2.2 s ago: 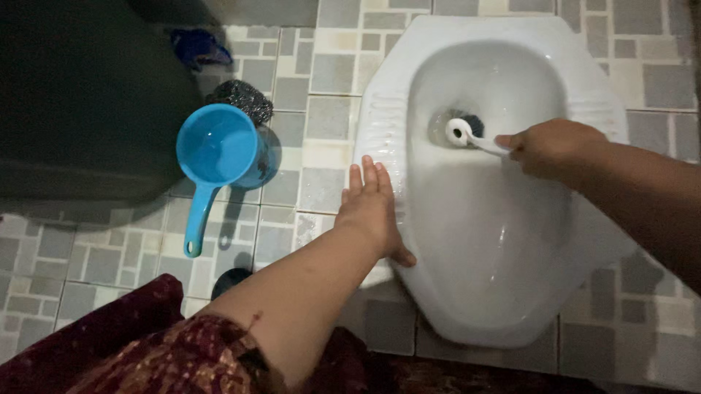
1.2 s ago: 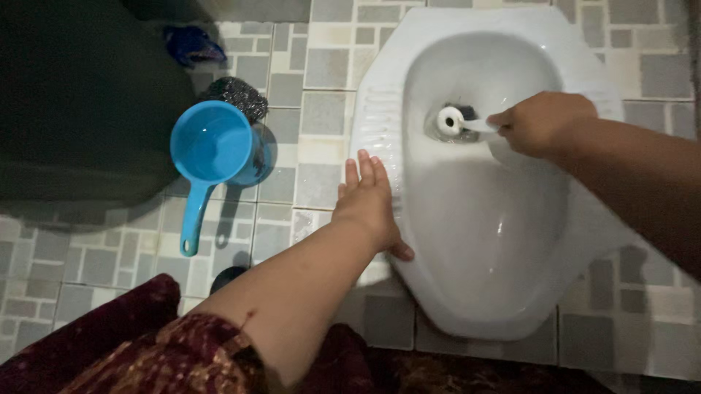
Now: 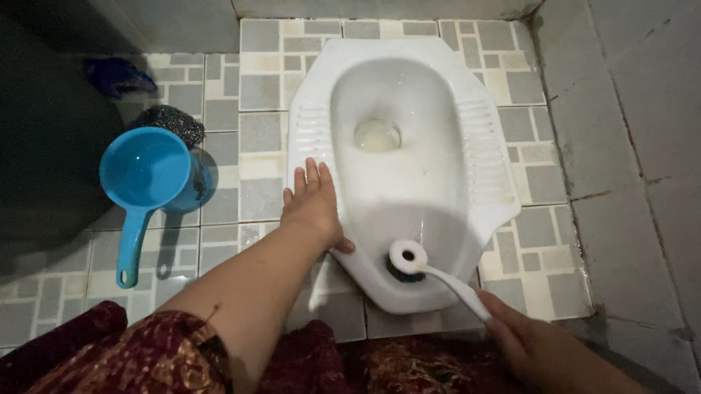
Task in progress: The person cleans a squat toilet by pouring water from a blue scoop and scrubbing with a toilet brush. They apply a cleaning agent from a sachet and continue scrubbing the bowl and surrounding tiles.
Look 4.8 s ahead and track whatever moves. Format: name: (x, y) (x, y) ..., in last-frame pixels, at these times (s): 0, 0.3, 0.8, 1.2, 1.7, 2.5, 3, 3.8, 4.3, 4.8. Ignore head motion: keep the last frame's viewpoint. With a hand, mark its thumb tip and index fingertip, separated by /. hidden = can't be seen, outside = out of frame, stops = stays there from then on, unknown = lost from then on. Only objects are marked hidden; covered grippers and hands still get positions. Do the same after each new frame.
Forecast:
white toilet brush with black bristles: (438, 275) (389, 190) (452, 212) (441, 148) (349, 160) (358, 100) (373, 121) (364, 136) (352, 147) (357, 146)
blue plastic water scoop: (145, 183) (145, 183) (145, 183) (145, 183) (115, 169) (97, 41) outside (93, 13) (129, 146) (92, 136)
left hand: (350, 256)/(319, 163) (344, 254)/(320, 164) (285, 171)/(256, 140) (256, 149)/(225, 140) (122, 186)/(106, 183) (136, 107)/(132, 111) (263, 76)/(255, 62) (139, 80)/(133, 82) (137, 204)/(141, 197) (172, 131)/(162, 109)
right hand: (488, 322)/(479, 294) (421, 214)/(423, 196) (488, 255)/(479, 227) (455, 186)/(458, 160) (369, 184)/(373, 184) (367, 107)/(351, 108) (370, 90)/(361, 96) (374, 159)/(379, 157) (369, 169)/(385, 159) (378, 169)/(390, 156)

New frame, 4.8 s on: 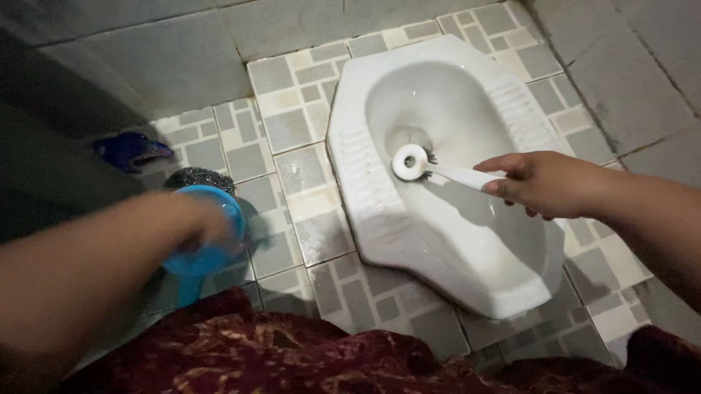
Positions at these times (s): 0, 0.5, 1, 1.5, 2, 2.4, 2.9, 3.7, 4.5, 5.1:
white toilet brush with black bristles: (447, 172) (423, 147) (439, 127) (449, 105) (421, 151) (411, 148) (410, 145) (426, 107) (431, 142) (418, 157)
left hand: (254, 207)/(232, 187) (392, 216)/(378, 153) (390, 233)/(372, 150) (388, 229)/(377, 151) (384, 226)/(377, 147) (389, 226)/(373, 136) stops
right hand: (483, 190)/(481, 172) (447, 163)/(433, 150) (499, 141)/(463, 132) (502, 107)/(480, 104) (440, 157)/(438, 156) (435, 159)/(429, 176) (426, 147)/(421, 156) (444, 140)/(438, 141) (462, 154)/(454, 138) (436, 159)/(439, 179)

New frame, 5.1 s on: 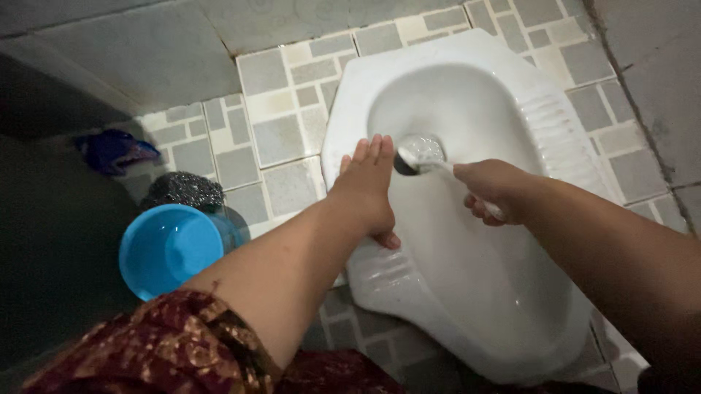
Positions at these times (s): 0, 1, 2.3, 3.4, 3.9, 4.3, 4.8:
white toilet brush with black bristles: (436, 165) (435, 158) (454, 203) (450, 181) (444, 142) (457, 177) (499, 133)
blue plastic water scoop: (173, 254) (173, 254) (173, 254) (220, 182) (354, 86) (467, 81) (178, 222)
left hand: (393, 247)/(383, 136) (391, 250)/(384, 141) (321, 217)/(307, 196) (251, 228)/(248, 232) (357, 222)/(334, 178) (398, 206)/(394, 174) (228, 258)/(214, 258)
right hand: (457, 169)/(458, 191) (479, 164)/(460, 153) (490, 220)/(482, 212) (471, 186)/(458, 204) (450, 129)/(435, 134) (431, 154)/(434, 162) (533, 141)/(529, 115)

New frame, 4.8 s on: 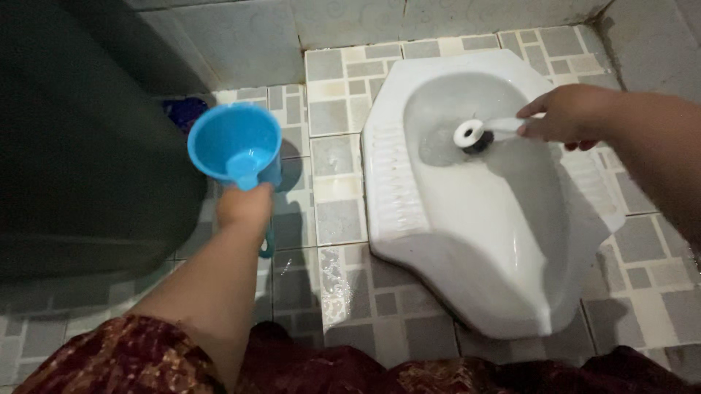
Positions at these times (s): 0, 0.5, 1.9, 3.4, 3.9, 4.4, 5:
white toilet brush with black bristles: (497, 127) (468, 157) (502, 139) (500, 145) (475, 151) (499, 135) (477, 151)
blue plastic water scoop: (237, 153) (245, 202) stops
left hand: (267, 190)/(254, 192) (322, 170)/(259, 151) (424, 196)/(424, 158) (420, 192)/(419, 157) (422, 190)/(422, 154) stops
right hand: (522, 132)/(523, 117) (488, 170)/(482, 159) (536, 143)/(532, 138) (539, 152)/(536, 147) (502, 159)/(496, 151) (531, 137)/(527, 131) (503, 157)/(501, 151)

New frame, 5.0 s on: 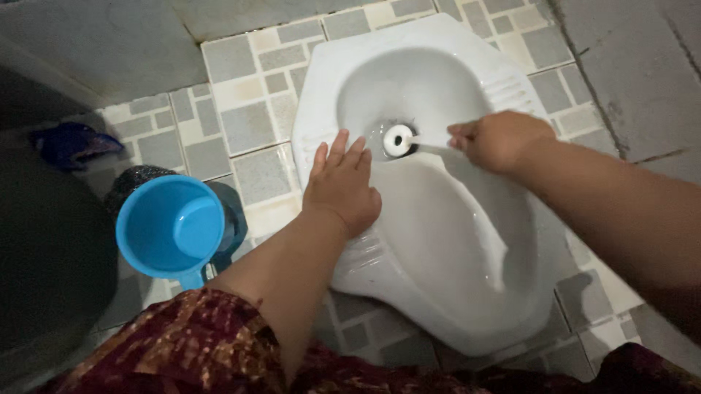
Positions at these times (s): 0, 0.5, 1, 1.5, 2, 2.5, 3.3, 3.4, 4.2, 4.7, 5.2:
white toilet brush with black bristles: (425, 140) (519, 182) (504, 231) (550, 247) (500, 199) (528, 227) (540, 226) (530, 193) (563, 221) (533, 166) (516, 155)
left hand: (369, 190)/(364, 151) (379, 192)/(367, 152) (408, 212)/(389, 171) (403, 236)/(388, 189) (436, 252)/(411, 192) (559, 264)/(519, 220) (554, 255)/(521, 233) (531, 229)/(506, 213) (565, 262)/(506, 208) (530, 185)/(483, 160) (521, 171)/(471, 148)
right hand: (453, 145)/(451, 136) (557, 205)/(549, 187) (527, 253)/(516, 225) (604, 275)/(568, 239) (526, 234)/(504, 193) (556, 301)/(556, 296) (562, 310)/(553, 297) (539, 260)/(536, 251) (550, 297)/(543, 298) (523, 215)/(511, 218) (535, 201)/(519, 193)

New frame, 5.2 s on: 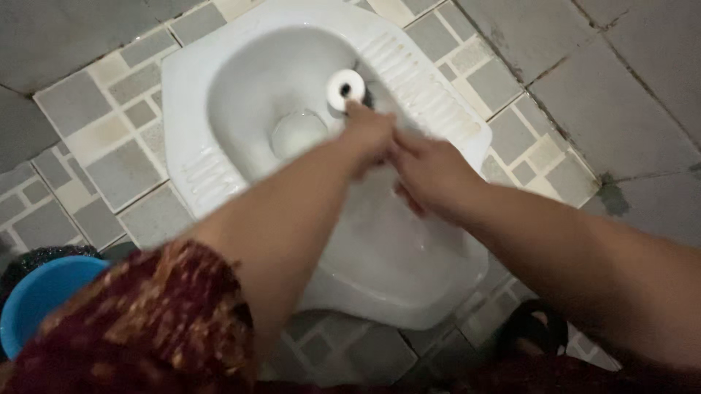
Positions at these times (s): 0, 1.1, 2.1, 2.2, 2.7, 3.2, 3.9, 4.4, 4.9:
white toilet brush with black bristles: (353, 103) (229, 253) (35, 228) (17, 241) stops
blue cleaning agent sachet: outside outside outside outside outside outside outside outside (53, 369)
left hand: (390, 114)/(343, 104) (227, 284)/(220, 262) (26, 246)/(16, 231) (14, 247)/(1, 241) outside outside outside (60, 224)/(97, 196) (197, 291)/(205, 263)
right hand: (390, 144)/(384, 139) (329, 256)/(325, 221) (142, 240)/(139, 222) (128, 248)/(121, 225) (136, 256)/(105, 235) (136, 263)/(124, 234) (112, 277)/(97, 244) (110, 266)/(95, 217) (146, 270)/(141, 251)

